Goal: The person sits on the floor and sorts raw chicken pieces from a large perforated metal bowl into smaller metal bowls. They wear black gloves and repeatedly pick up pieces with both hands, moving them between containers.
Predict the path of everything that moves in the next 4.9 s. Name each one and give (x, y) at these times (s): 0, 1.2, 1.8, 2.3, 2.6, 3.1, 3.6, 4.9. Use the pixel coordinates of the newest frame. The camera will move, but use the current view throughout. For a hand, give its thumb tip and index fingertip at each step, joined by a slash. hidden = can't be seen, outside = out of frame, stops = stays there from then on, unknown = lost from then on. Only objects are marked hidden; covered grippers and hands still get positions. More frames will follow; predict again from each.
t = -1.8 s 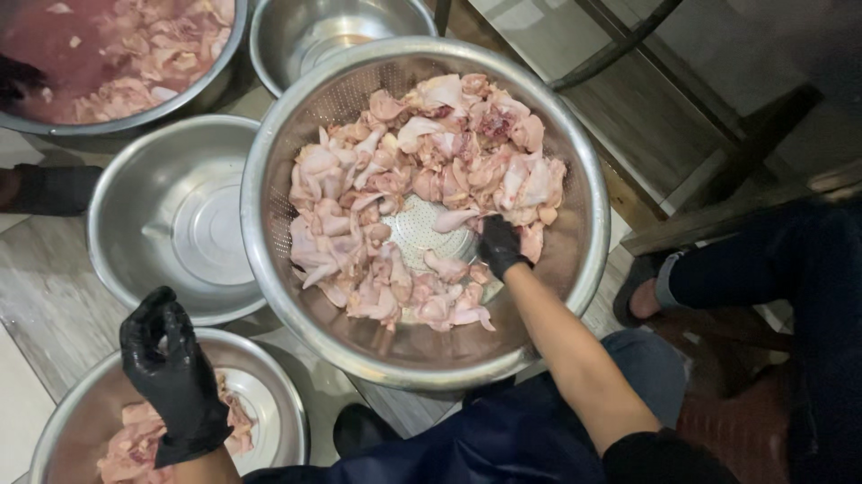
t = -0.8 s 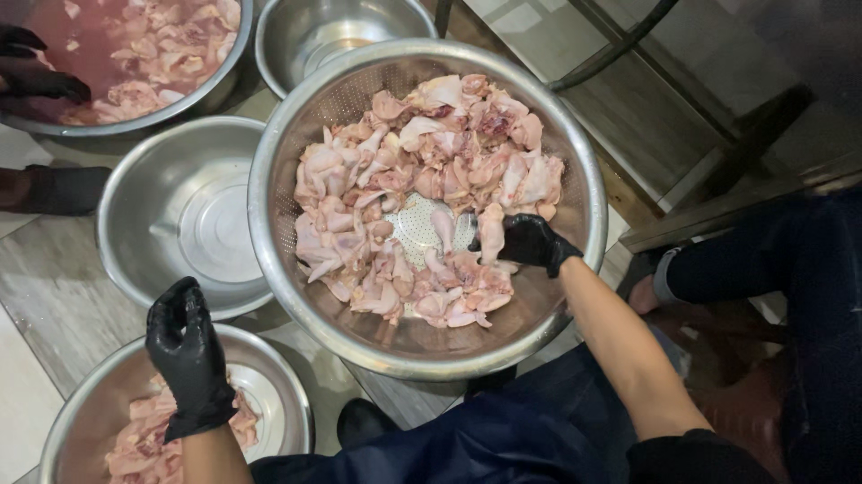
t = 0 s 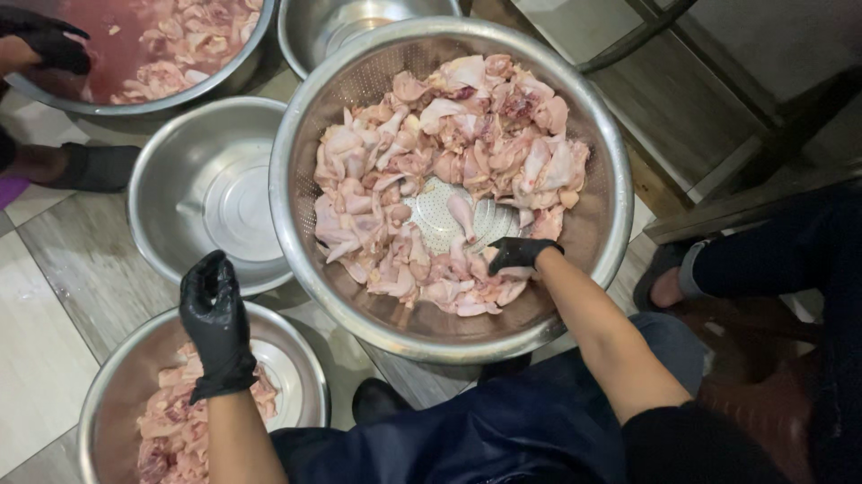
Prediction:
raw chicken piece with skin: (501, 263) (238, 328) hidden hidden hidden hidden hidden hidden
left hand: (228, 269)/(219, 256) (134, 322)/(128, 303) (225, 267)/(219, 261) (233, 271)/(224, 258) (228, 267)/(220, 256) (234, 265)/(223, 253) (227, 270)/(218, 257) (252, 271)/(241, 258)
right hand: (488, 276)/(485, 262) (262, 335)/(244, 312) (483, 267)/(485, 249) (454, 234)/(455, 241) (443, 251)/(435, 249) (441, 283)/(442, 286) (382, 214)/(368, 221) (540, 201)/(545, 187)

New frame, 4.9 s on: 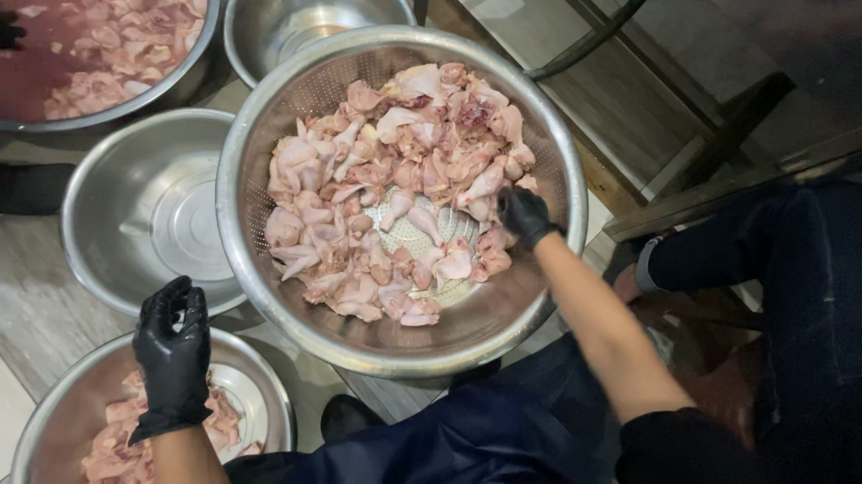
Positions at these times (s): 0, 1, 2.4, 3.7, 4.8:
left hand: (197, 296)/(186, 283) (207, 303)/(194, 288) (205, 301)/(194, 284) (201, 311)/(173, 294) (206, 312)/(179, 292)
right hand: (497, 209)/(501, 195) (464, 215)/(475, 191) (489, 249)/(486, 244) (474, 280)/(474, 270) (488, 270)/(487, 247)

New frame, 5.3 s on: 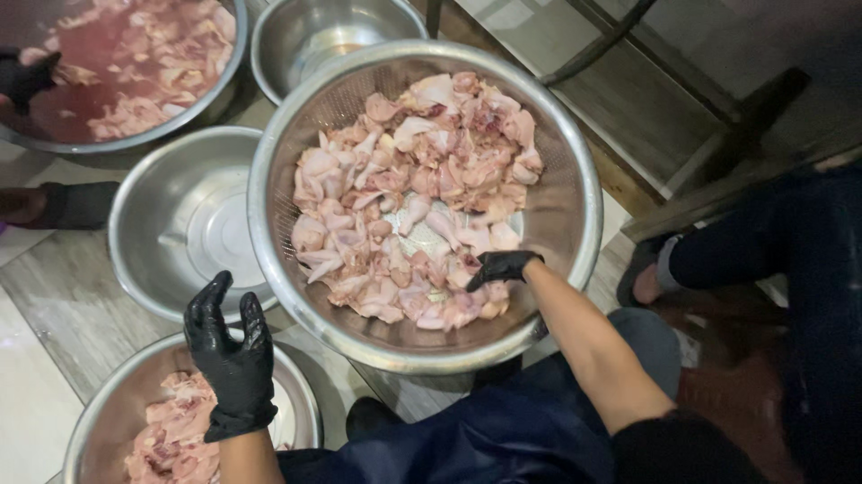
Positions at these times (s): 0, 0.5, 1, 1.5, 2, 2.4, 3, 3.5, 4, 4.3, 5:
pink raw chicken chunk: hidden hidden hidden hidden hidden (459, 305) (455, 314) (283, 326) hidden hidden hidden
left hand: (251, 299)/(227, 278) (253, 295)/(229, 273) (200, 317)/(176, 306) (235, 308)/(214, 291) (236, 306)/(213, 285) (240, 303)/(216, 283) (237, 303)/(217, 284) (201, 318)/(178, 307) (214, 312)/(189, 295) (235, 308)/(212, 291) (228, 308)/(208, 292)
right hand: (474, 278)/(476, 256) (397, 263)/(382, 264) (359, 332)/(350, 319) (483, 321)/(468, 300) (480, 301)/(447, 297) (488, 282)/(478, 274) (470, 322)/(450, 305) (285, 357)/(267, 337) (476, 246)/(483, 215) (419, 300)/(413, 296) (501, 207)/(494, 216)

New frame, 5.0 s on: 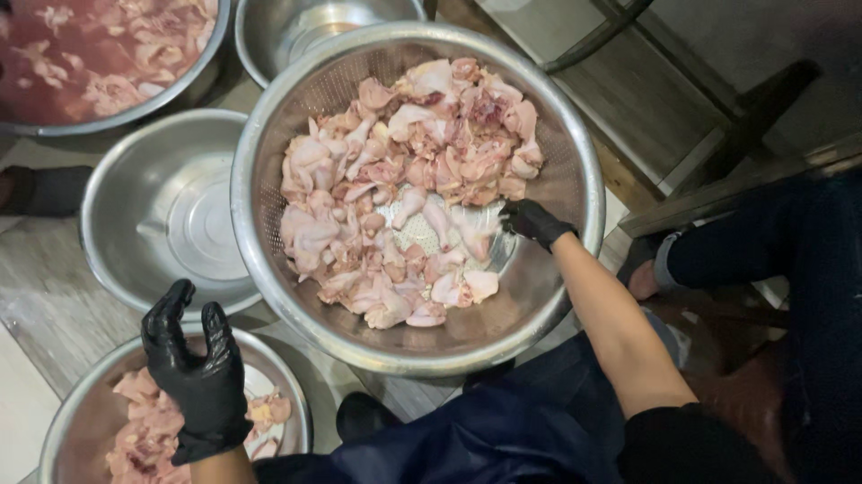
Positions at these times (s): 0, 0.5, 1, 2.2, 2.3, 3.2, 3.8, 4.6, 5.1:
reddish bony chicken piece: hidden hidden hidden (225, 300) (184, 323) hidden hidden hidden hidden
pale raw chicken piece: hidden hidden hidden hidden hidden hidden hidden (404, 252) (343, 266)
left hand: (210, 308)/(188, 291) (217, 311)/(193, 292) (228, 308)/(198, 287) (199, 306)/(205, 294) (151, 329)/(152, 315) (128, 340)/(94, 329) (125, 338)/(99, 328) (351, 287)/(342, 257) (318, 284)/(313, 247)
right hand: (501, 200)/(493, 208) (482, 298)/(462, 272) (453, 266)/(437, 244) (277, 276)/(260, 281) (236, 285)/(205, 298) (472, 215)/(482, 182) (430, 239)/(427, 217) (433, 259)/(412, 229) (373, 276)/(365, 227)

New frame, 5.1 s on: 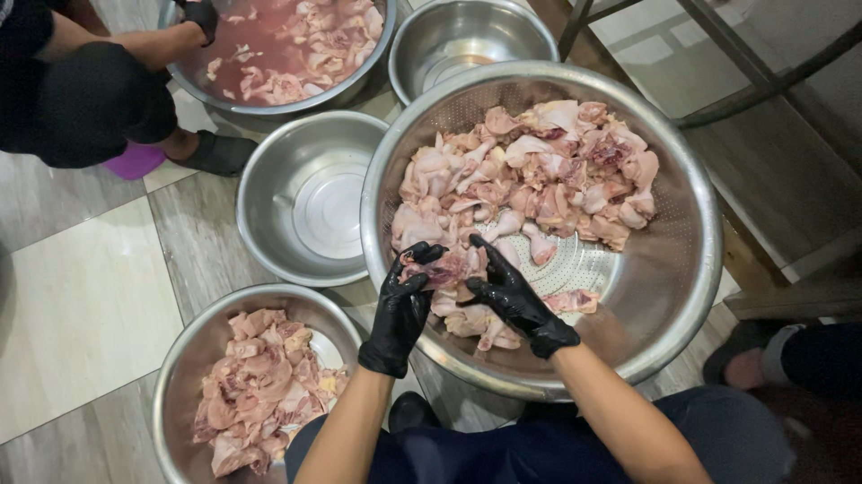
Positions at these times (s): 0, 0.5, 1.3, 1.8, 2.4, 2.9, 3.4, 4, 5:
pale raw chicken piece: (442, 269) (468, 274) (415, 289) hidden hidden (418, 280) (412, 281) (290, 283) hidden
left hand: (422, 277)/(425, 245) (436, 274)/(441, 272) (404, 288)/(412, 282) (416, 247)/(418, 252) (418, 248)/(419, 254) (408, 280)/(416, 275) (405, 280)/(409, 276) (277, 294)/(280, 294) (310, 288)/(302, 268)
right hand: (470, 283)/(471, 239) (498, 267)/(479, 254) (594, 229)/(603, 217) (533, 192)/(541, 183) (597, 204)/(593, 198) (623, 226)/(613, 220) (567, 273)/(568, 260) (533, 241)/(519, 230) (559, 258)/(554, 262)

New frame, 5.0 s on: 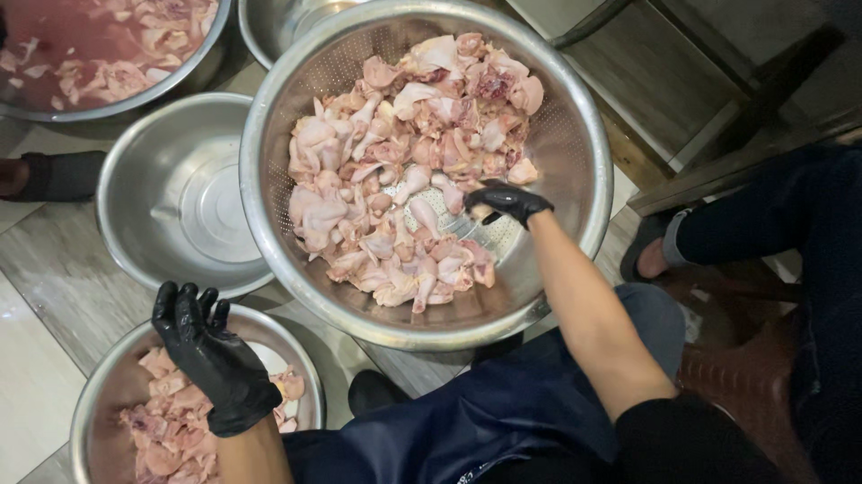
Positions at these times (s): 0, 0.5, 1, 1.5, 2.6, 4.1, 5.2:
small fatty chicken chunk: (523, 171) (523, 171) (523, 171) (523, 171) (451, 307) hidden hidden
left hand: (184, 307)/(169, 286) (184, 306)/(172, 283) (174, 332)/(129, 332) (196, 319)/(154, 309) (211, 302)/(174, 291) stops
right hand: (465, 201)/(462, 206) (477, 235)/(486, 223) (341, 319)/(319, 277) (479, 206)/(488, 180) (431, 302)/(413, 297) (488, 252)/(474, 234) (461, 191)/(463, 189)

